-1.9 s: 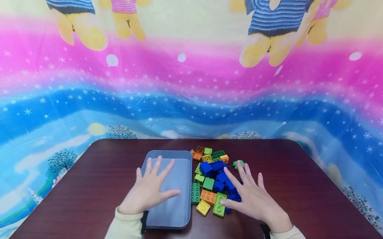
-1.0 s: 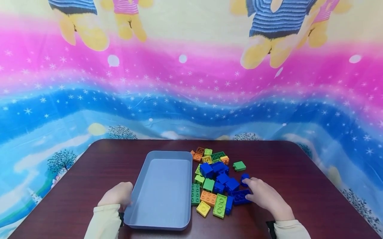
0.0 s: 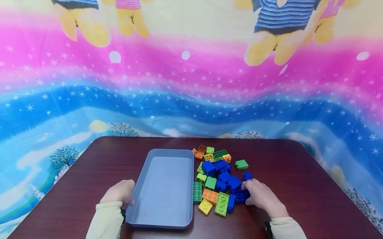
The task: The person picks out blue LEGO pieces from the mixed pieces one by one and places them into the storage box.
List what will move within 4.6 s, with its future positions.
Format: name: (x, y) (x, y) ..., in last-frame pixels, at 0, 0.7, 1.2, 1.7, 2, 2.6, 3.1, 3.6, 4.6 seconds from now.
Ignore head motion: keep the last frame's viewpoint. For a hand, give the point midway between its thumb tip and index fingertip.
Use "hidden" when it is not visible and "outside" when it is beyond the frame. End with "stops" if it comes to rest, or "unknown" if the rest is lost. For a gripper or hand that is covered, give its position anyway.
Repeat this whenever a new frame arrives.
long dark blue LEGO brick: (242, 196) (243, 186) (217, 180) (181, 195) (171, 203) (169, 214) (170, 217) (171, 217) (175, 217)
right hand: (246, 198) (248, 188) (221, 183) (185, 198) (175, 206) (172, 217) (175, 222) (176, 221) (221, 177)

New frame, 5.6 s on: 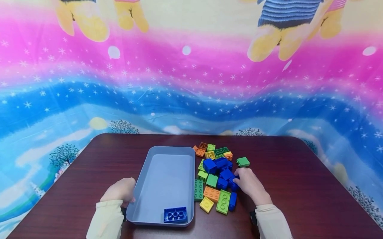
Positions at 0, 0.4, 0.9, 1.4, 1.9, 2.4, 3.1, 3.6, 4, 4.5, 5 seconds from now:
square blue LEGO brick: (234, 184) (234, 183) (233, 181) (233, 181) (234, 176) (222, 174) (192, 185) (184, 195) (184, 202) stops
right hand: (236, 179) (235, 180) (234, 181) (235, 181) (234, 176) (221, 174) (193, 186) (183, 197) (183, 202) stops

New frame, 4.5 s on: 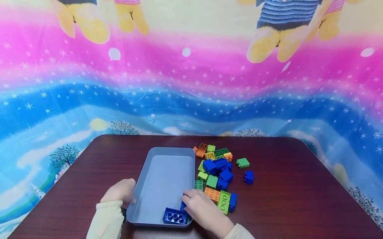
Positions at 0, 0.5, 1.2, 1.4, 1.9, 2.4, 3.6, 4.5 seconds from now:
right hand: (183, 205) (183, 206) (187, 199) (194, 191) (222, 176) (225, 179) (227, 180) (229, 176)

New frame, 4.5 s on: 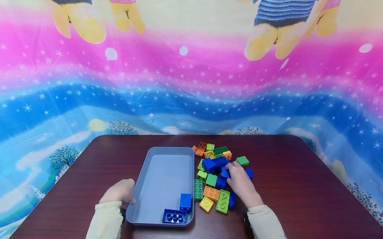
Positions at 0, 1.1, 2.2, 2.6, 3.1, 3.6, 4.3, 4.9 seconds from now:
square blue LEGO brick: (226, 172) (203, 182) (186, 202) (181, 209) (178, 213) (174, 214) (170, 214) (180, 210)
right hand: (228, 175) (205, 184) (188, 200) (181, 206) (176, 215) (175, 220) (172, 216) (176, 217)

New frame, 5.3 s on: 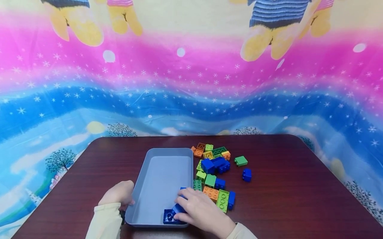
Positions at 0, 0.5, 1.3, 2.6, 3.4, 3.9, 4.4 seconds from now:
small blue LEGO brick: (247, 175) (247, 175) hidden (242, 175) (217, 163) (187, 184) (179, 193)
right hand: (176, 211) (195, 191) (238, 170) (243, 175) (218, 167) (189, 190) (181, 199)

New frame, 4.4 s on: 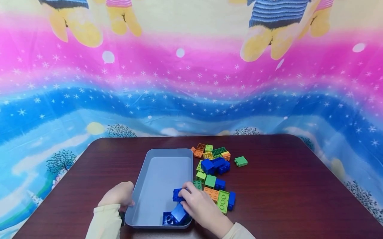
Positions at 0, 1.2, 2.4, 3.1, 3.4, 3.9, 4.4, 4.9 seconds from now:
small blue LEGO brick: (178, 195) (171, 205) stops
dark blue LEGO brick: (224, 167) (224, 167) (224, 167) (225, 168) (226, 169) (227, 169) (228, 172) (228, 175)
blue LEGO brick: (218, 162) (218, 162) (218, 162) (218, 162) (218, 162) (219, 163) (220, 170) (220, 170)
right hand: (180, 201) (186, 194) (229, 170) (225, 174) (225, 175) (226, 175) (228, 183) (229, 184)

